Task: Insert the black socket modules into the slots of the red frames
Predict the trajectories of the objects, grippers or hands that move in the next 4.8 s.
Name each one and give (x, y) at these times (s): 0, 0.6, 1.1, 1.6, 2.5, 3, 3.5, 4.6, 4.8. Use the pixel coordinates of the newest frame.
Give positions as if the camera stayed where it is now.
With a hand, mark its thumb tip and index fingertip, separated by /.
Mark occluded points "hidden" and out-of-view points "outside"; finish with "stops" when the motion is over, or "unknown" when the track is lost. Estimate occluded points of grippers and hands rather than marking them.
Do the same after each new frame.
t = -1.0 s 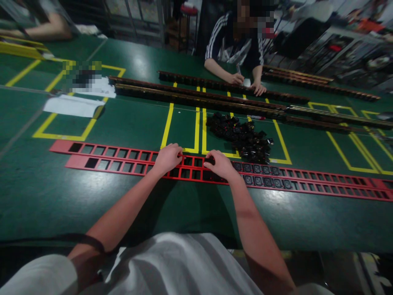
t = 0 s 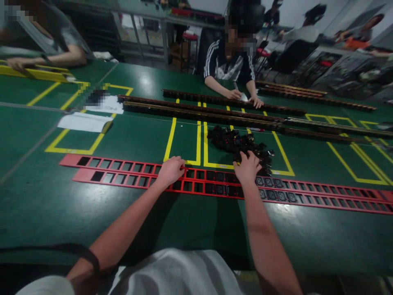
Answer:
black socket module: hidden (226, 163) (214, 164) (207, 169) (210, 165) (211, 163) (214, 168) (203, 173) (203, 174)
right hand: (238, 162)/(241, 154) (228, 166)/(224, 159) (213, 168)/(211, 158) (205, 172)/(203, 160) (208, 170)/(208, 158) (211, 166)/(206, 161) (212, 168)/(211, 162) (200, 178)/(197, 167) (200, 179)/(197, 168)

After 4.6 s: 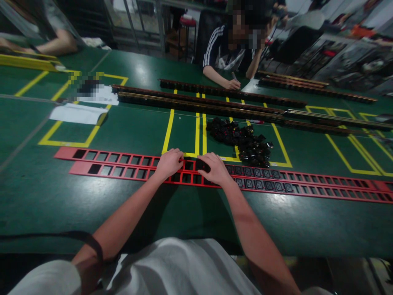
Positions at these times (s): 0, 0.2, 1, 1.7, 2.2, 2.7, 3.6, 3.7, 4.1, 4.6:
long red slotted frame: (219, 169) (219, 169) (219, 169) (219, 169) (219, 169) (222, 170) (222, 170) (224, 170) (223, 169) (228, 170)
black socket module: (201, 165) (201, 165) (200, 166) (200, 165) (208, 167) (210, 165) (211, 166) (212, 166) (213, 165) hidden
left hand: (180, 161)/(182, 161) (180, 160)/(181, 162) (181, 161)/(181, 162) (180, 161)/(181, 163) (189, 161)/(191, 164) (191, 161)/(192, 164) (188, 163)/(185, 162) (188, 164)/(185, 162) (189, 164)/(186, 162) (187, 170)/(194, 161)
right hand: (199, 170)/(196, 158) (199, 171)/(196, 160) (196, 169)/(196, 162) (197, 164)/(197, 164) (206, 162)/(208, 167) (207, 167)/(207, 165) (206, 164)/(209, 166) (206, 164)/(209, 166) (205, 162)/(210, 166) (210, 162)/(214, 166)

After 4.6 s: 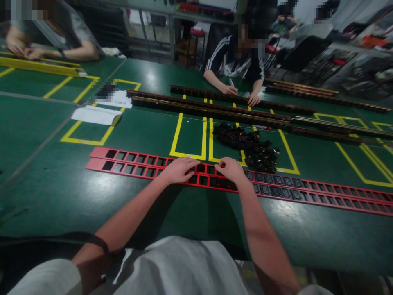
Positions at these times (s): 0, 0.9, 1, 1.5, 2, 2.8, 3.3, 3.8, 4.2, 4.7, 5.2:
left hand: (194, 172)/(201, 163) (190, 161)/(186, 165) (190, 162)/(186, 166) (191, 164)/(188, 167) (191, 162)/(189, 165) stops
right hand: (216, 165)/(220, 169) (219, 166)/(221, 169) (219, 167)/(221, 169) (221, 167)/(222, 169) (222, 162)/(222, 168) (222, 161)/(222, 167) (223, 160)/(224, 154) (229, 151)/(231, 142) (230, 152)/(231, 147) (230, 151)/(230, 146) (224, 158)/(227, 150)

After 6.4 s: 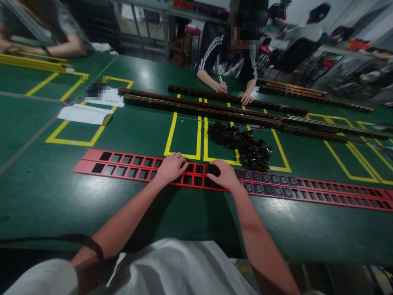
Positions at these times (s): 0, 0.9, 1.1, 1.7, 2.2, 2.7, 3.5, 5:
right hand: (208, 173)/(209, 165) (207, 173)/(207, 166) (207, 173)/(207, 165) (206, 173)/(206, 165) (208, 170)/(206, 165) (208, 169)/(207, 165) (222, 153)/(223, 146) (225, 156)/(227, 150)

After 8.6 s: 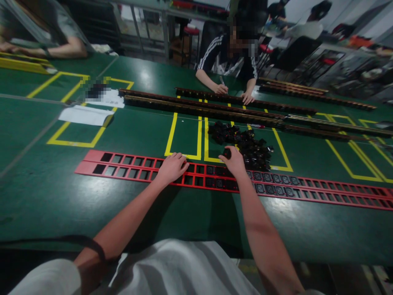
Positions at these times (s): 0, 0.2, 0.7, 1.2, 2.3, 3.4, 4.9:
black socket module: (227, 153) (226, 155) (207, 167) (203, 168) stops
right hand: (219, 155)/(224, 149) (217, 156)/(223, 151) (202, 170)/(203, 160) (198, 173)/(199, 164) (197, 174)/(197, 163) (197, 173)/(196, 163) (201, 172)/(198, 170)

